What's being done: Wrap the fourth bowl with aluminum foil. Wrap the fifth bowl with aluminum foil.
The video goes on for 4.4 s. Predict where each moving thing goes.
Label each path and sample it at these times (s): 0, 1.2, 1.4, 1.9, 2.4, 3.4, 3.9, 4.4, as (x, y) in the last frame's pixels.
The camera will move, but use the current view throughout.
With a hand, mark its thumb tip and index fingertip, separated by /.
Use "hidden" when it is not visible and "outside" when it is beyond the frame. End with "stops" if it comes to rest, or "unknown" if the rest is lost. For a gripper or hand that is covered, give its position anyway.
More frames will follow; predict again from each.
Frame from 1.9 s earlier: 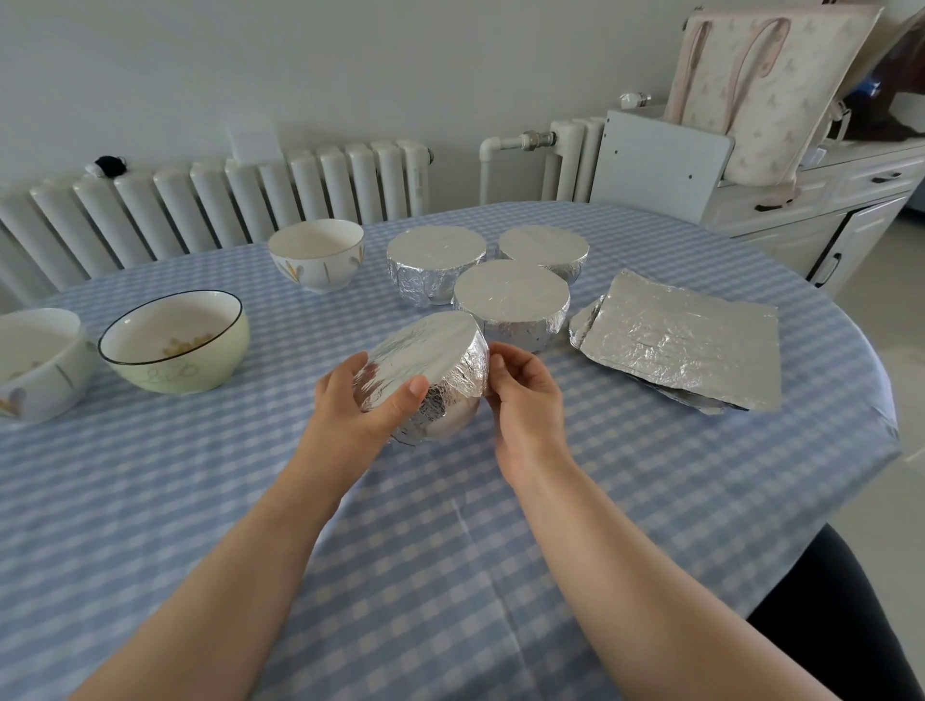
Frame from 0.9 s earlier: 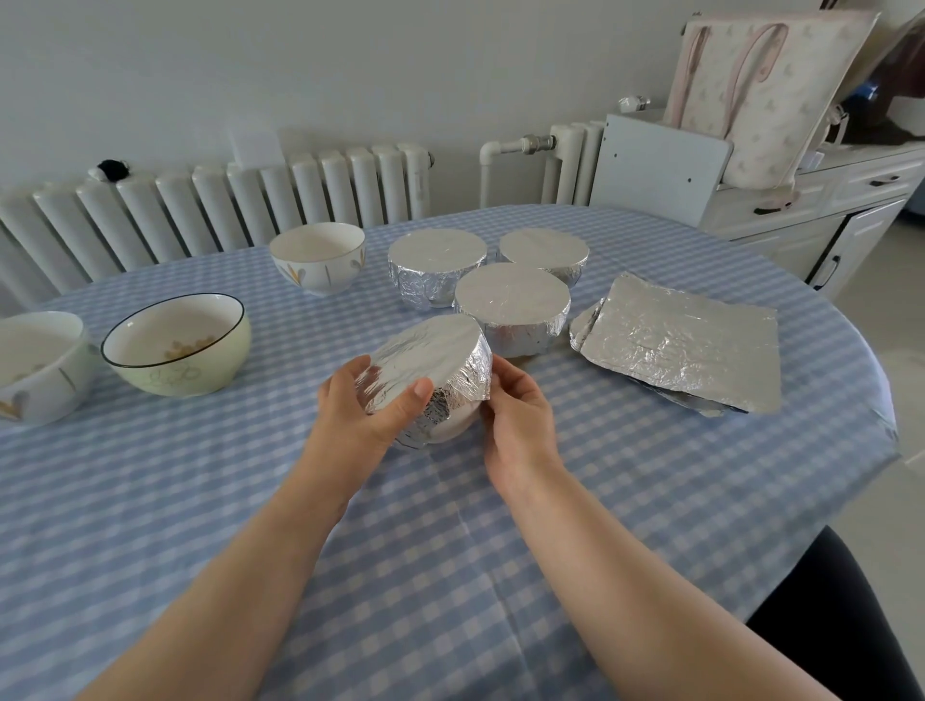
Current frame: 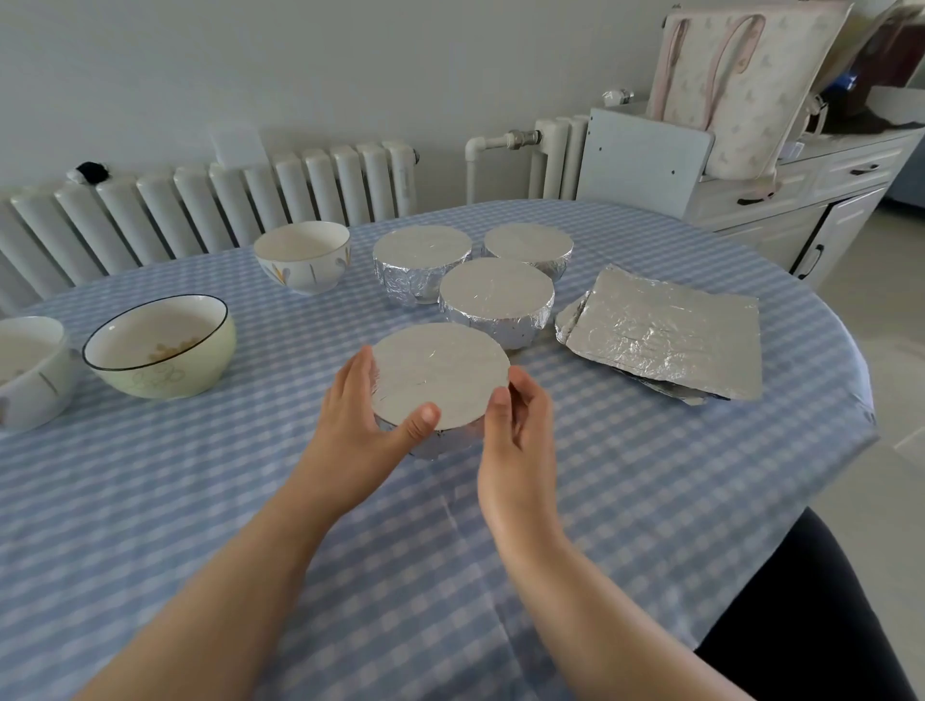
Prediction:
foil-covered bowl: (438, 384) (386, 366) (368, 351) (356, 331) (350, 321) (309, 277) stops
white bowl with leaf pattern: (303, 254) (303, 254) (303, 254) (303, 254) (301, 247) (236, 202) (391, 362) (429, 380)
left hand: (450, 407)/(403, 349) (385, 387)/(319, 326) (303, 312)/(284, 338) (262, 248)/(244, 264) (293, 263)/(286, 263) (220, 237)/(226, 239) (334, 378)/(359, 346) (369, 386)/(394, 355)
right hand: (497, 388)/(502, 369) (427, 386)/(421, 394) (404, 374)/(407, 378) (401, 358)/(402, 359) (392, 343)/(392, 350) (343, 291)/(340, 308) (476, 395)/(482, 416) (536, 402)/(542, 406)

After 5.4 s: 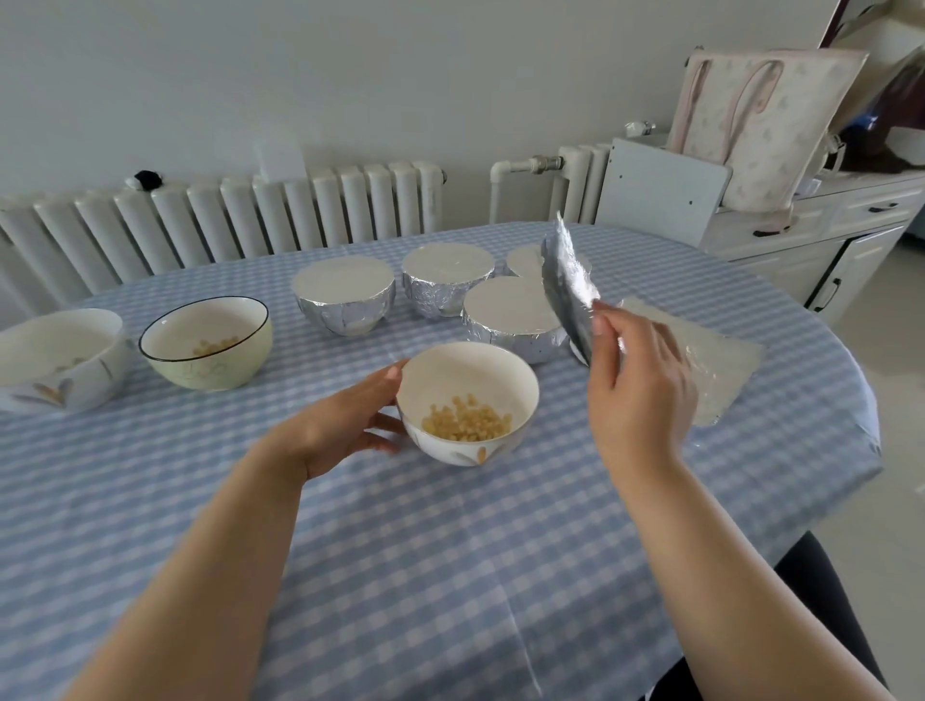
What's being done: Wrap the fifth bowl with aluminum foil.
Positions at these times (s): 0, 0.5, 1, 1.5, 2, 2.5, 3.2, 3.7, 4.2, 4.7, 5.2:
white bowl with leaf pattern: (468, 403) (464, 408) (434, 417) (433, 417) hidden hidden hidden hidden hidden hidden hidden
aluminum foil sheet: (569, 283) (611, 328) (710, 410) (609, 292) (445, 384) (399, 401) (417, 419) (424, 419) (425, 422) stops
aluminum foil sheet: hidden (548, 346) (574, 366) (608, 392) stops
left hand: (411, 367)/(429, 360) (403, 399)/(429, 374) (375, 402)/(406, 380) (381, 390)/(405, 374) (348, 349)/(367, 380) (289, 317)/(302, 328) (418, 401)/(413, 351) (424, 395)/(425, 344) (447, 450)/(422, 351) (454, 466)/(420, 360) (416, 359)/(421, 353)
right hand: (607, 317)/(602, 312) (577, 346)/(572, 327) (567, 405)/(618, 376) (585, 317)/(575, 293) (328, 493)/(336, 453) (402, 426)/(410, 376) (425, 400)/(426, 354) (425, 383)/(416, 334) (423, 374)/(421, 333) (429, 367)/(426, 342) (426, 367)/(426, 344)

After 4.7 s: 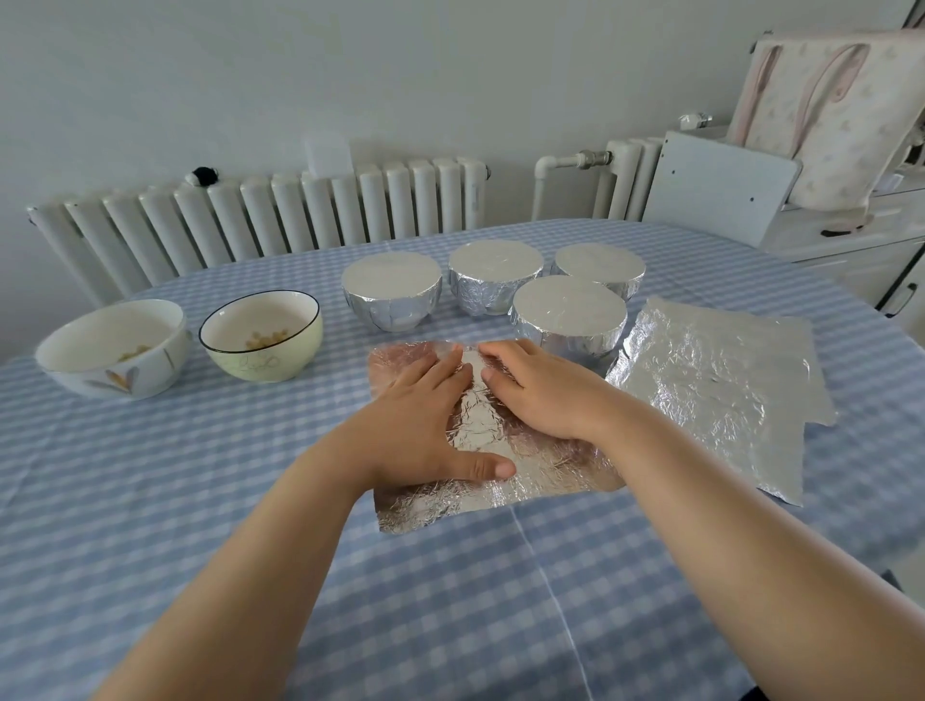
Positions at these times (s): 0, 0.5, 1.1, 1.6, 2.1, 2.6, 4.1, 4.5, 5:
left hand: (511, 472)/(470, 360) (467, 359)/(471, 352) (516, 465)/(479, 350) (519, 465)/(475, 346) (523, 472)/(473, 349) (511, 487)/(480, 357) (492, 485)/(436, 374) (483, 486)/(434, 377) (484, 367)/(485, 331)
right hand: (481, 368)/(477, 342) (479, 368)/(477, 344) (486, 366)/(477, 341) (476, 405)/(488, 339) (482, 449)/(477, 353) (510, 494)/(475, 352) (464, 354)/(466, 363) (495, 366)/(475, 355) (499, 367)/(474, 349)

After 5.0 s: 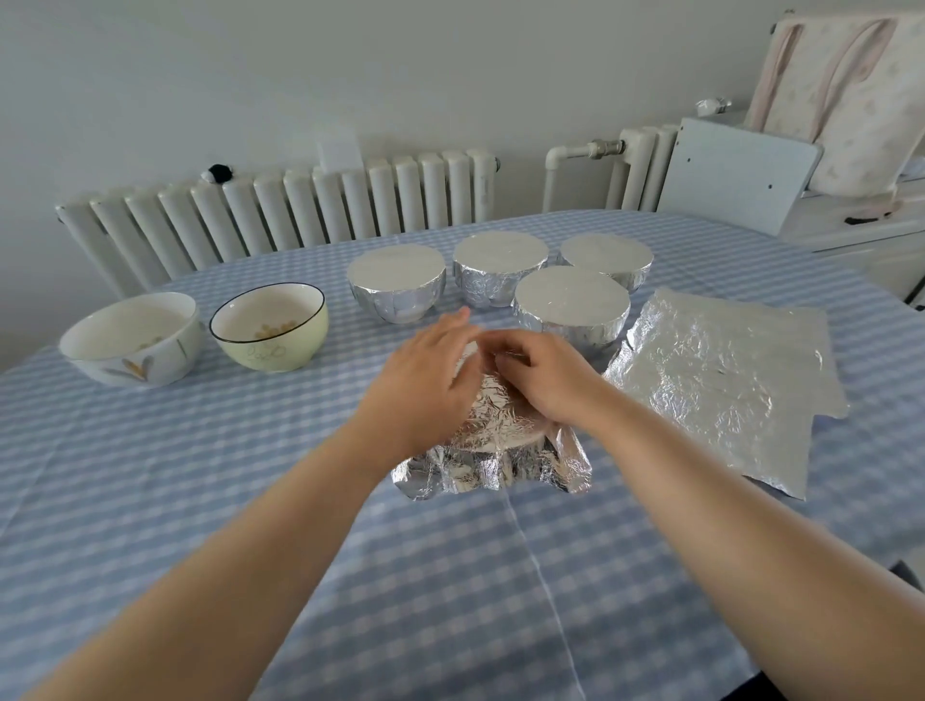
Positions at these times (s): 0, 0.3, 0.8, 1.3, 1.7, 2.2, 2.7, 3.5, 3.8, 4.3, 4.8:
aluminum foil sheet: (488, 416) (502, 413) (505, 415) stops
left hand: (479, 355)/(482, 320) (505, 375)/(493, 324) (508, 380)/(512, 339) (509, 388)/(521, 349) stops
right hand: (496, 356)/(472, 339) (514, 343)/(482, 333) (539, 319)/(502, 341) (549, 333)/(520, 379) (541, 352)/(532, 384) (536, 366)/(540, 390) (531, 396)/(527, 382) (573, 365)/(547, 379) (567, 376)/(551, 414) (559, 384)/(550, 406) (545, 423)/(541, 402)

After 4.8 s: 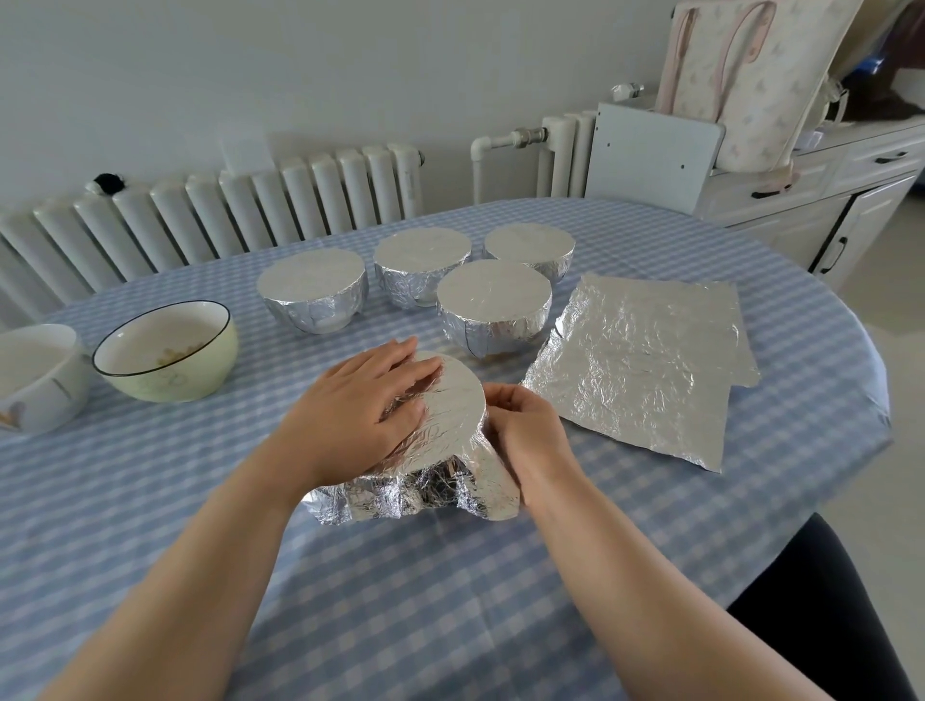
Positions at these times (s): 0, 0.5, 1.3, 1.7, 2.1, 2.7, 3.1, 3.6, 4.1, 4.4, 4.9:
aluminum foil sheet: (432, 428) (430, 429) (437, 431) (439, 430) (437, 431) (425, 430) (417, 424) (410, 425) (408, 423) stops
left hand: (421, 399)/(441, 349) (426, 399)/(439, 349) (421, 395)/(420, 351) (420, 395)/(419, 351) (422, 395)/(419, 350) (427, 392)/(396, 352) (418, 442)/(388, 352) (403, 502)/(402, 366) (409, 500)/(388, 354) (424, 488)/(385, 350) (424, 484)/(363, 347)
right hand: (473, 426)/(466, 405) (473, 393)/(473, 388) (489, 381)/(488, 421) (482, 392)/(474, 402) (491, 400)/(487, 412) (463, 385)/(464, 394) (482, 383)/(470, 406) (479, 390)/(464, 402) (481, 395)/(469, 379) (487, 382)/(492, 445) (462, 388)/(461, 401)

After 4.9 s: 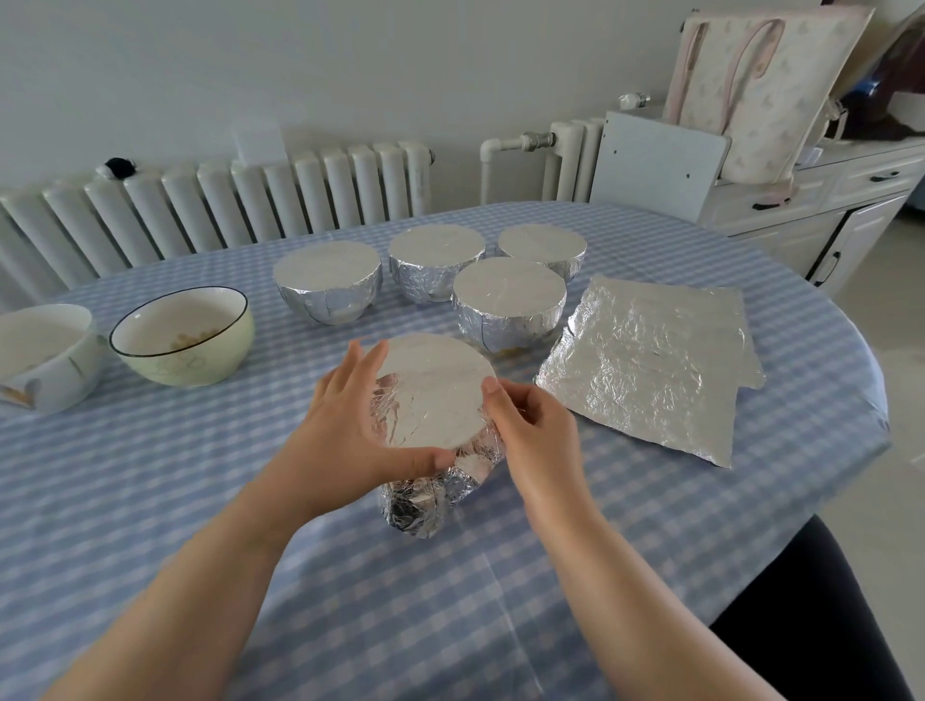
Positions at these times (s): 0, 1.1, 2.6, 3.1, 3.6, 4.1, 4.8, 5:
left hand: (453, 467)/(387, 335) (464, 453)/(384, 339) (476, 440)/(379, 347) (460, 443)/(378, 342) (449, 434)/(375, 337) (434, 432)/(371, 340) (417, 413)/(380, 362) (420, 417)/(382, 365)
right hand: (485, 378)/(482, 391) (501, 364)/(486, 361) (500, 350)/(492, 380) (508, 363)/(495, 389) (500, 377)/(498, 370) (512, 352)/(502, 385) (502, 363)/(484, 392) (506, 365)/(479, 367)

